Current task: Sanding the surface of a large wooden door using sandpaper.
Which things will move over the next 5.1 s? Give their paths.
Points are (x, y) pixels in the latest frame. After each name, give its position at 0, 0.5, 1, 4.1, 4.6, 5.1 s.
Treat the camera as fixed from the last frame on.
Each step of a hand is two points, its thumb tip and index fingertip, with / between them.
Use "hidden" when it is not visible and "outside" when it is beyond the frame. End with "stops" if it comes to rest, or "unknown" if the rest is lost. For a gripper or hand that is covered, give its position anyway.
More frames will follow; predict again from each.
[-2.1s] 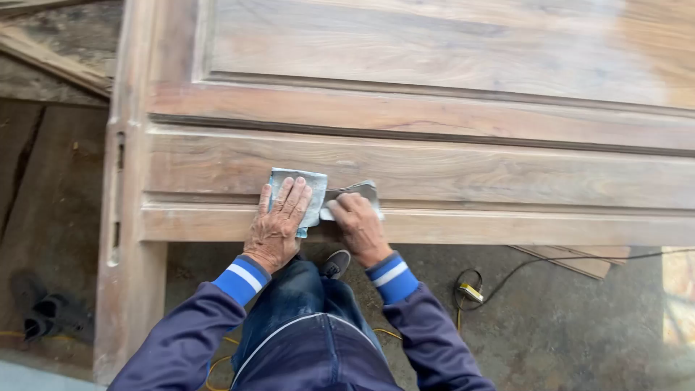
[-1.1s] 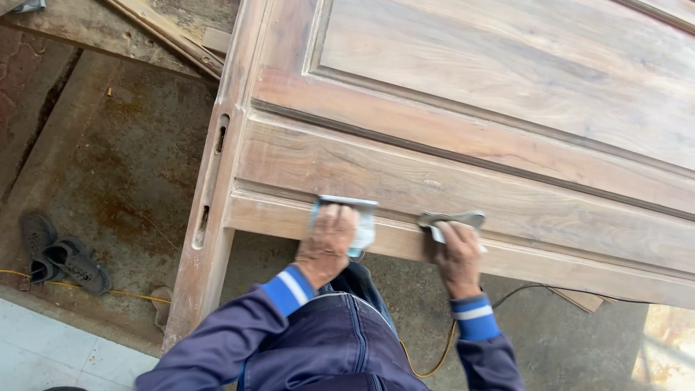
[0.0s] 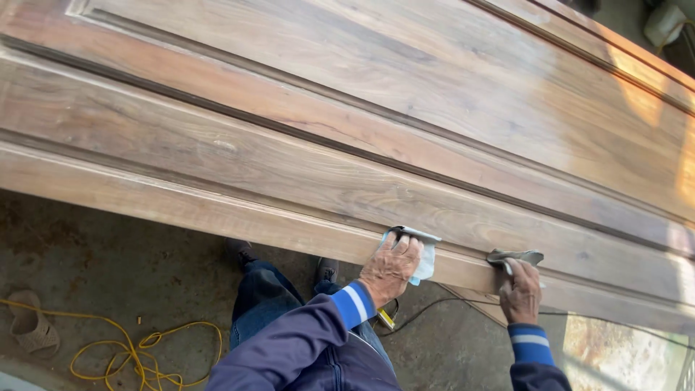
folded blue-gray sandpaper: (412, 250) (238, 196) (211, 220) (170, 224) (149, 196) (144, 213)
folded gray sandpaper: (515, 263) (300, 207) (313, 236) hidden hidden hidden
left hand: (410, 268)/(418, 244) (253, 214)/(236, 192) (243, 235)/(192, 209) (172, 234)/(158, 208) (162, 209)/(160, 186) (157, 222)/(139, 201)
right hand: (506, 275)/(503, 259) (295, 221)/(288, 216) (325, 263)/(298, 252) unknown

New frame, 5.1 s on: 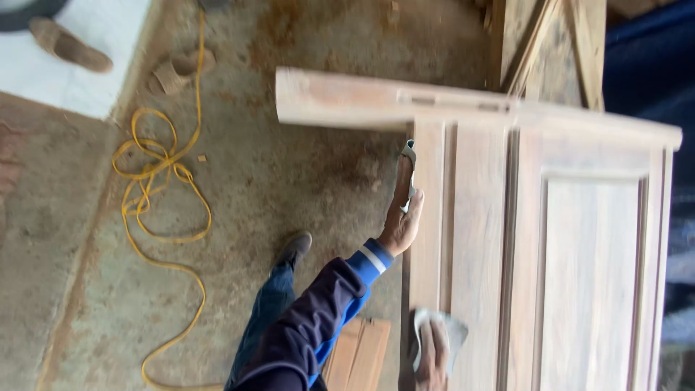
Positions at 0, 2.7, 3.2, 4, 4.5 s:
folded blue-gray sandpaper: (408, 176) (386, 335) (395, 210) (396, 206) (386, 170)
folded gray sandpaper: hidden outside outside (421, 296) (439, 362)
left hand: (418, 198)/(406, 162) (387, 357)/(392, 317) (409, 232)/(390, 192) (412, 221)/(392, 187) (402, 190)/(396, 180)

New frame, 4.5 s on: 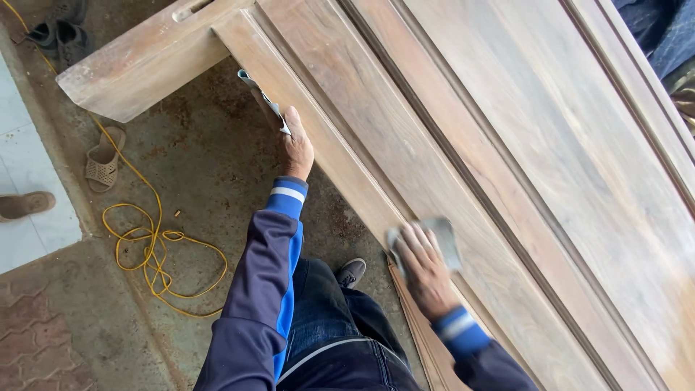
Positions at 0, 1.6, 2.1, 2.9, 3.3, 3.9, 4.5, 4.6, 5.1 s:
folded blue-gray sandpaper: (264, 101) (299, 109) outside outside outside outside outside outside outside
folded gray sandpaper: (424, 247) hidden (404, 160) outside (221, 5) outside (154, 22) outside outside
left hand: (288, 109)/(289, 105) (305, 113)/(297, 95) outside outside outside outside outside outside outside

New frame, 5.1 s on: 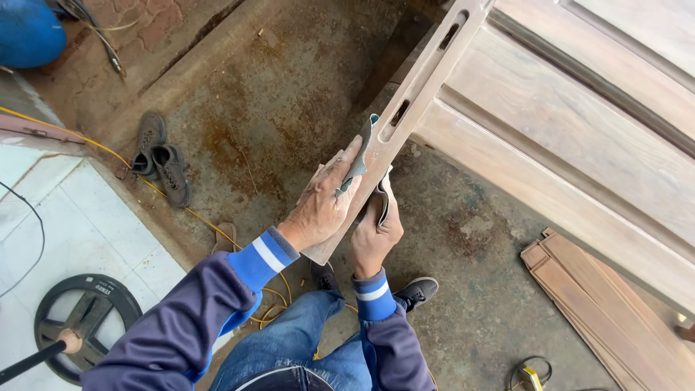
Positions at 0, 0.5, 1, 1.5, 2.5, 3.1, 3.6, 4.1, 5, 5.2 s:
folded blue-gray sandpaper: (359, 155) (365, 157) (359, 152) (354, 148) (306, 174) (442, 250) (420, 229) (436, 234) (423, 215) (453, 232)
folded gray sandpaper: (383, 197) (400, 179) (354, 238) (357, 231) (382, 193) (637, 300) (574, 247) (488, 143) (512, 160) (629, 226)
left hand: (359, 179)/(357, 137) (364, 179)/(363, 140) (358, 173)/(359, 136) (352, 168)/(354, 134) (298, 191)/(313, 181) (459, 263)/(433, 241) (445, 230)/(415, 216) (463, 237)/(421, 226) (450, 215)/(447, 202) (487, 241)/(436, 213)
right hand: (371, 206)/(377, 182) (391, 185)/(404, 157) (349, 248)/(356, 222) (347, 238)/(358, 206) (370, 217)/(351, 194) (625, 320)/(608, 293) (575, 273)/(554, 248) (479, 168)/(460, 143) (533, 182)/(488, 167) (653, 253)/(603, 227)

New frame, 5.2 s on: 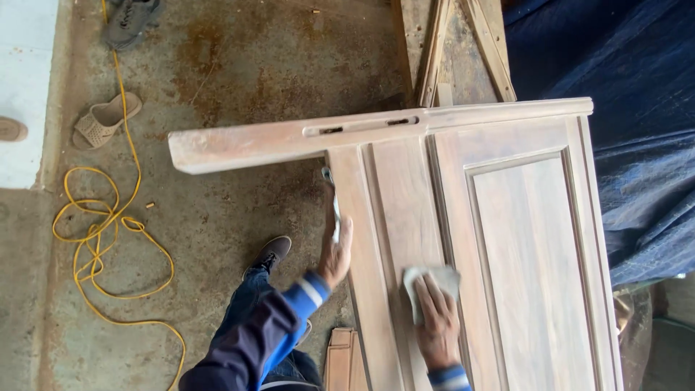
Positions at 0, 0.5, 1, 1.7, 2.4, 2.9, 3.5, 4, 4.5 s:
folded blue-gray sandpaper: (332, 204) (341, 150) (367, 282) (349, 212) (391, 313) (383, 312) (370, 219) (364, 239) (374, 266)
folded gray sandpaper: (431, 290) (447, 380) (447, 380) (450, 370) (451, 370) (456, 370) (453, 380) (449, 377) outside
left hand: (347, 219)/(333, 189) (355, 172)/(365, 165) (373, 300)/(360, 253) (365, 233)/(368, 237) (390, 323)/(405, 298) (387, 330)/(401, 303) (367, 230)/(386, 208) (351, 263)/(385, 240) (366, 289)/(397, 273)
right hand: (431, 317)/(418, 280) (427, 383)/(438, 366) (430, 377)/(441, 358) (432, 372)/(439, 352) (433, 369)/(440, 348) (442, 366)/(449, 347) (435, 373)/(447, 362) (438, 376)/(452, 361) outside

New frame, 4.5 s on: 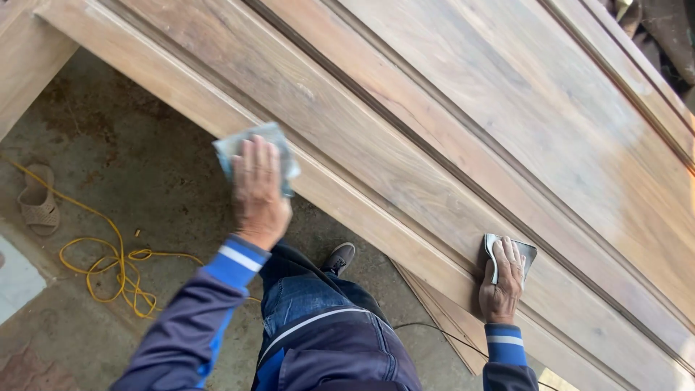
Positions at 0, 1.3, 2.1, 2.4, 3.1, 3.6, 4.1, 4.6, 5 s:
folded blue-gray sandpaper: (257, 160) (208, 101) (165, 77) (168, 74) (175, 66) (170, 58) (179, 42) (188, 48) (191, 60)
folded gray sandpaper: (509, 258) (315, 186) (325, 201) (326, 199) (379, 230) (407, 232) (462, 256) (475, 283) (402, 221)
left hand: (279, 185)/(276, 147) (233, 135)/(220, 91) (197, 112)/(169, 54) (197, 109)/(171, 53) (202, 101)/(184, 48) (199, 93)/(185, 47) (202, 76)/(186, 37) (203, 72)/(188, 35) (197, 73)/(193, 41)
right hand: (490, 263)/(495, 245) (306, 207)/(283, 181) (315, 224)/(305, 198) (325, 222)/(309, 194) (362, 241)/(363, 214) (392, 241)/(397, 213) (445, 251)/(458, 235) (463, 276)/(471, 266) (381, 228)/(394, 202)

